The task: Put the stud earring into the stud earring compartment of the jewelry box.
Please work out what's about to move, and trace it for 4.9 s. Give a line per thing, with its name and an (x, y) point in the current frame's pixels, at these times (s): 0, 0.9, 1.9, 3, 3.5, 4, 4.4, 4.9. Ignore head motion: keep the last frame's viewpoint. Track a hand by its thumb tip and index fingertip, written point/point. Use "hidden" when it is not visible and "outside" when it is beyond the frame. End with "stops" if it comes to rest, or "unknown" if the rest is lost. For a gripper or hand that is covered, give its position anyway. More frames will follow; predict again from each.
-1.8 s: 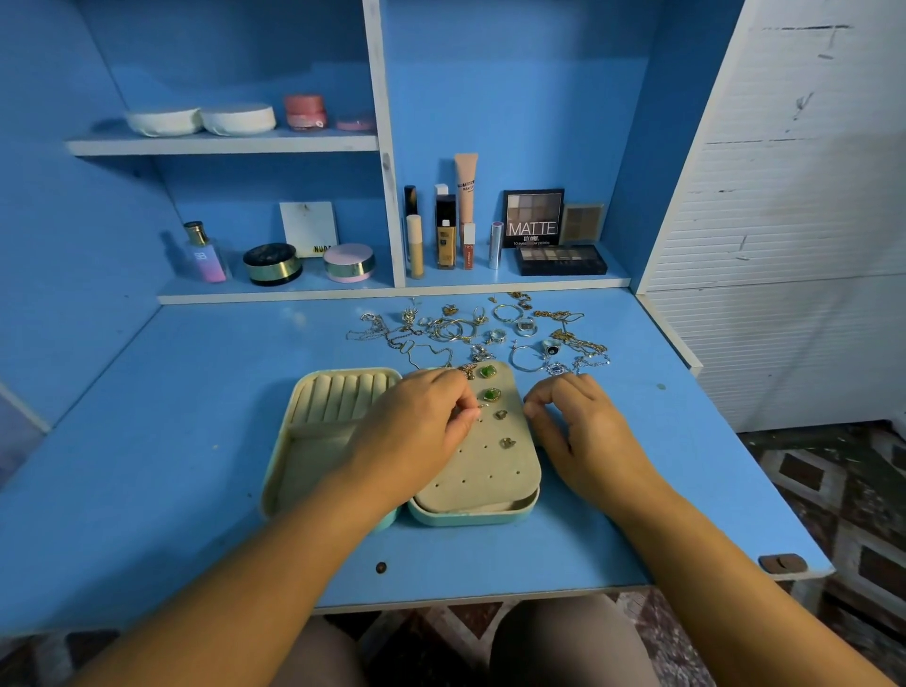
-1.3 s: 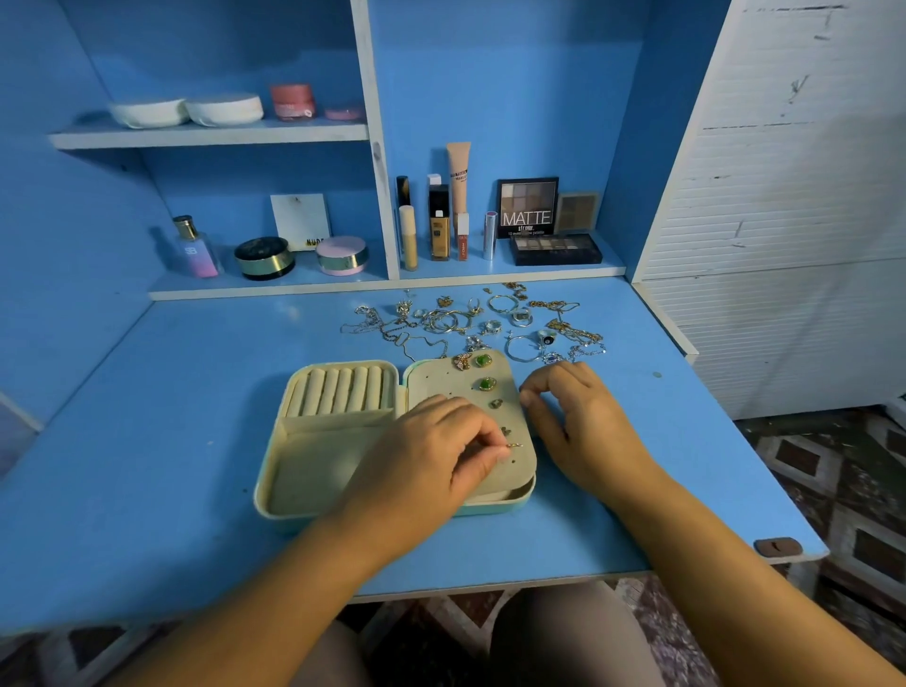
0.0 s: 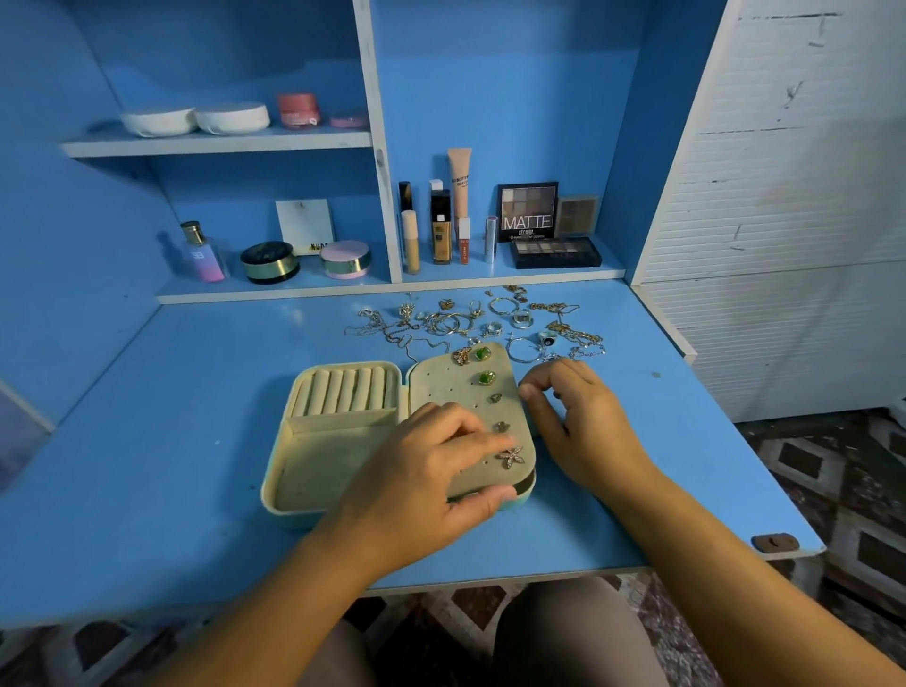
beige perforated earring panel of the jewelry box: (474, 414) (460, 393) (396, 379) (387, 379) (391, 380) stops
silver flower stud earring: (510, 458) (493, 421) hidden hidden hidden hidden hidden hidden
left hand: (511, 484)/(511, 428) (485, 449)/(480, 412) (401, 435)/(387, 405) (395, 437)/(379, 411) (398, 435)/(379, 411) (400, 438)/(384, 410) stops
right hand: (524, 386)/(525, 390) (506, 375)/(497, 370) (531, 337)/(525, 331) (499, 319)/(506, 316) (471, 414)/(475, 421) (422, 407)/(419, 409) (409, 406)/(404, 408) (407, 412)/(400, 412)

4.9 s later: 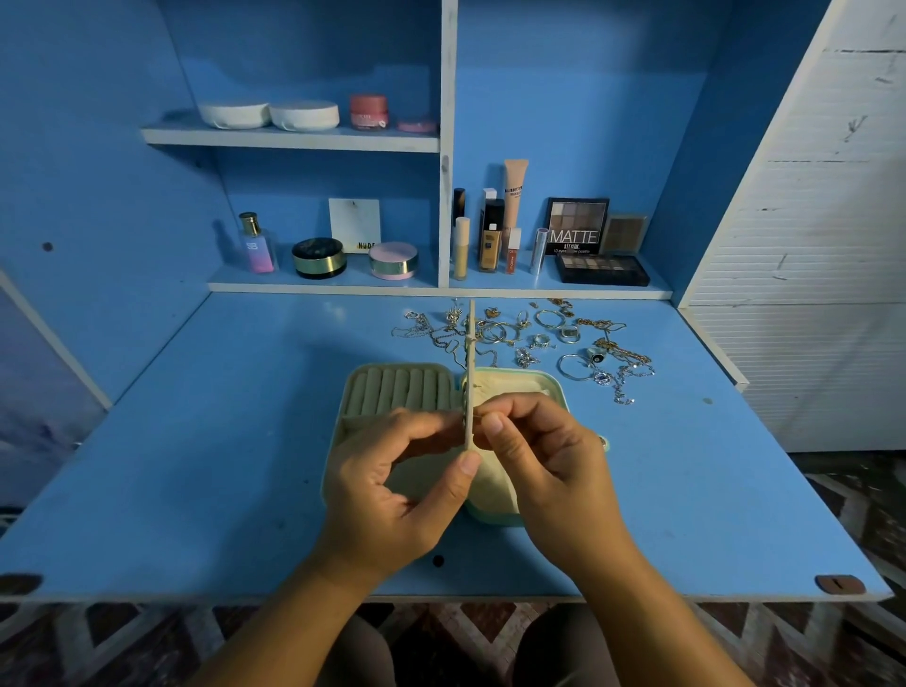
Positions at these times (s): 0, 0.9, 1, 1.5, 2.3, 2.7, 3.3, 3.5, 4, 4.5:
beige perforated earring panel of the jewelry box: (470, 385) (480, 388) (486, 389) (525, 421) (526, 442) stops
silver flower stud earring: hidden hidden (496, 420) (565, 456) (568, 485) stops
left hand: (472, 451)/(464, 417) (479, 458)/(478, 412) (491, 461)/(490, 410) (522, 493)/(524, 435) (525, 504)/(519, 457) (521, 427)/(516, 411) (513, 317)/(506, 301) (525, 318)/(516, 326) (500, 298)/(501, 295) (498, 312)/(493, 310)
right hand: (486, 421)/(477, 420) (491, 421)/(486, 420) (514, 417)/(506, 406) (574, 474)/(575, 432) (578, 410)/(579, 378) (577, 414)/(575, 385) (583, 409)/(575, 387) stops

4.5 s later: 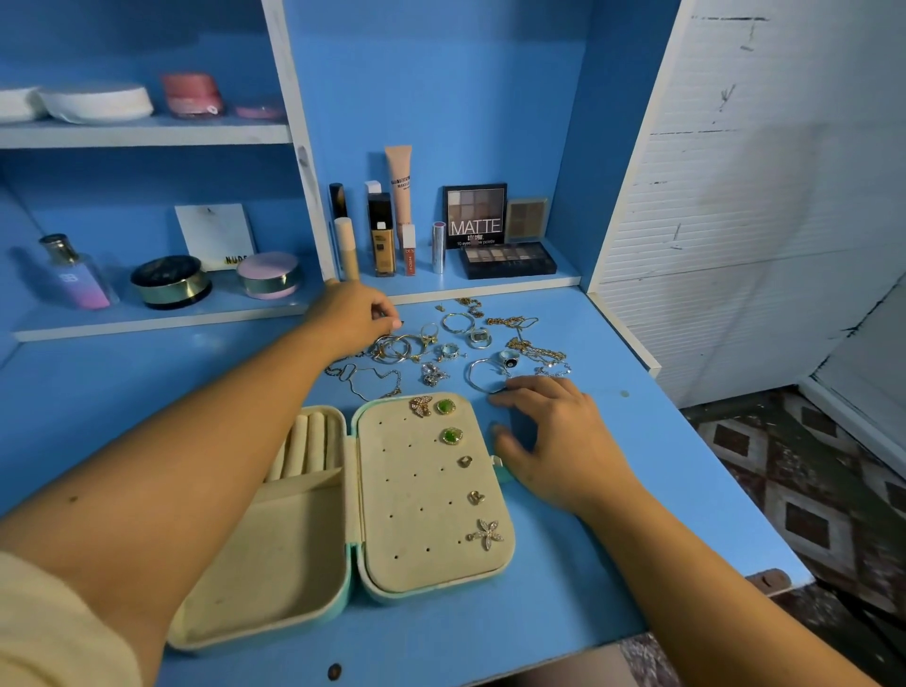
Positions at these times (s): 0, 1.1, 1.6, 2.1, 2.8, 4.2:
rose-gold leaf-shaped stud earring: (392, 330) (404, 411) (403, 451) (399, 456) (412, 439) (428, 447)
left hand: (400, 323)/(395, 320) (394, 404)/(421, 392) (404, 448)/(420, 422) (401, 450)/(411, 434) (413, 436)/(426, 410) (422, 423)/(433, 410)

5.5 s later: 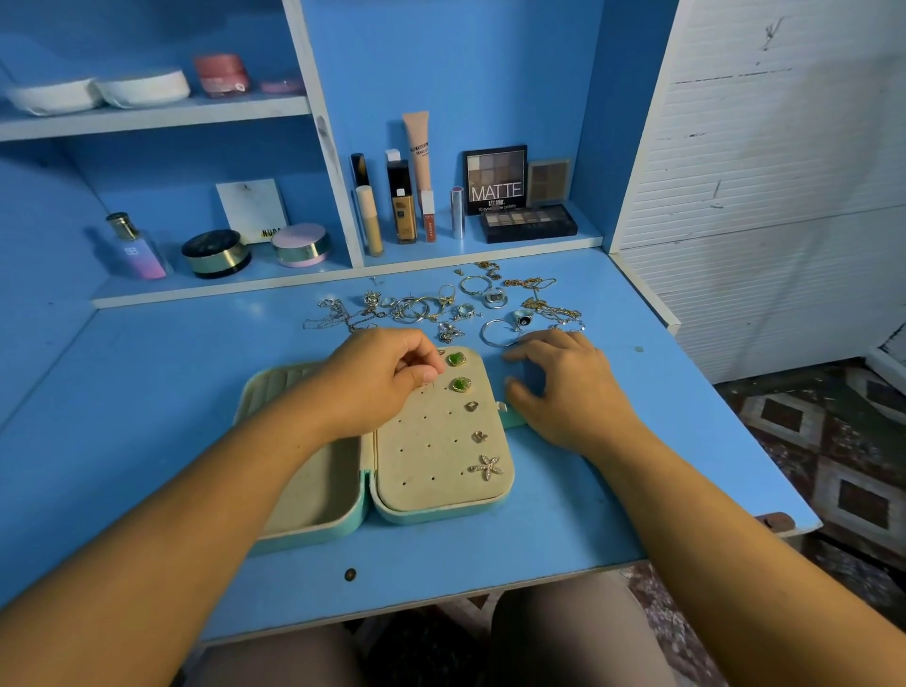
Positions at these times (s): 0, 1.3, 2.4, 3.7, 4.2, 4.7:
beige perforated earring panel of the jewelry box: (440, 429) (440, 429) (440, 429) (368, 374) stops
left hand: (435, 372)/(447, 373) (428, 366)/(447, 359) (475, 520)/(453, 366) (374, 463)/(365, 350) stops
right hand: (510, 379)/(505, 354) (509, 379)/(506, 354) (504, 405)/(505, 411) (472, 306)/(476, 309) (480, 298)/(490, 290) (389, 339)/(385, 344)

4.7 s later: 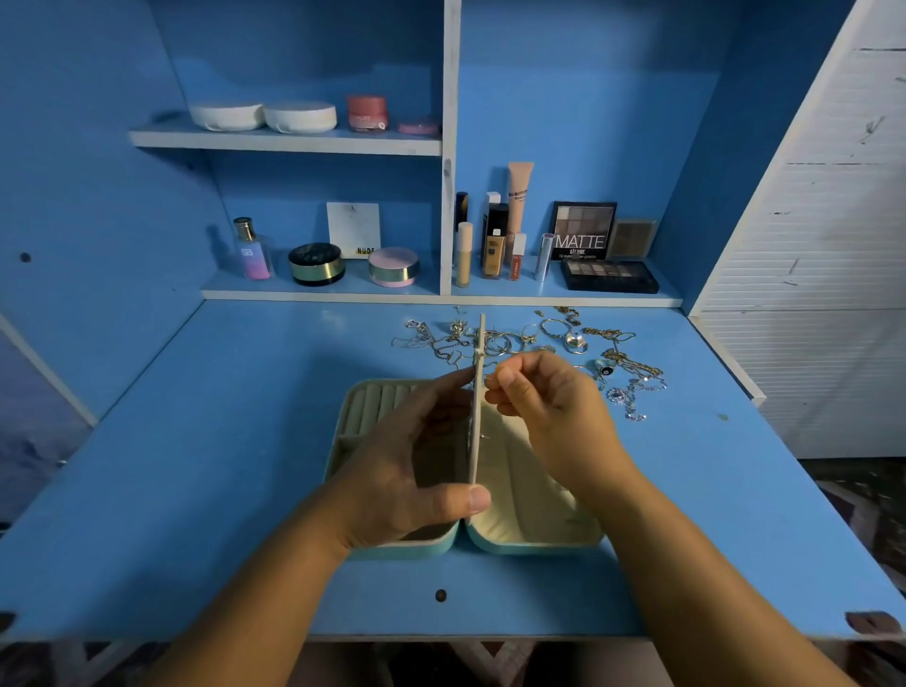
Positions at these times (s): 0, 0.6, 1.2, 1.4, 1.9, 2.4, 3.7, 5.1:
beige perforated earring panel of the jewelry box: (477, 404) (477, 404) (477, 404) (477, 404) (477, 404) (482, 404) (530, 466) (529, 468)
left hand: (486, 490)/(474, 379) (487, 489)/(475, 379) (486, 485)/(480, 386) (485, 484)/(477, 385) (485, 485)/(481, 386) (489, 488)/(485, 381) (518, 518)/(518, 424) (533, 330)/(536, 308)
right hand: (499, 372)/(494, 376) (494, 373)/(489, 378) (488, 368)/(482, 377) (496, 380)/(490, 372) (486, 375)/(482, 382) (489, 378)/(485, 383) (594, 429)/(586, 393) (598, 425)/(592, 398)

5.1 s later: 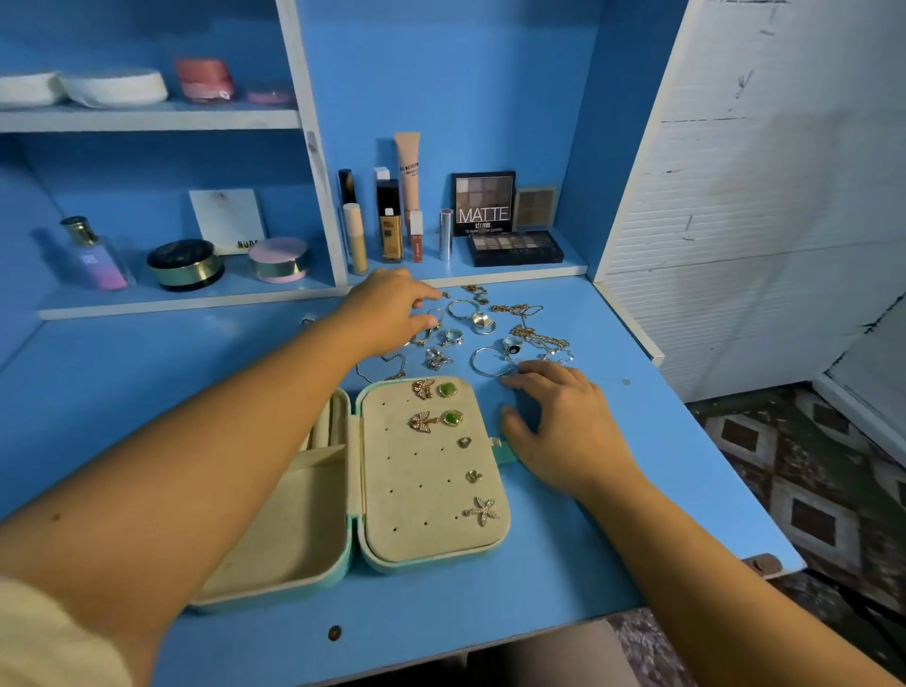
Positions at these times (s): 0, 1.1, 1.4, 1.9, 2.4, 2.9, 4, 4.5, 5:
small stud earring: hidden hidden hidden (444, 292) (447, 292) (458, 294) (421, 400) (434, 443) (441, 444)
left hand: (435, 315)/(439, 291) (437, 303)/(432, 307) (387, 321)/(402, 319) (404, 339)/(406, 338) (444, 285)/(444, 285) (461, 289)/(457, 290) (415, 406)/(426, 399) (430, 436)/(438, 432) (442, 434)/(439, 434)
right hand: (505, 409)/(501, 380) (505, 408)/(501, 377) (504, 407)/(501, 376) (506, 408)/(501, 379) (506, 408)/(501, 378) (505, 408)/(501, 380) (505, 408)/(503, 378) (505, 415)/(499, 413) (496, 437)/(499, 444)

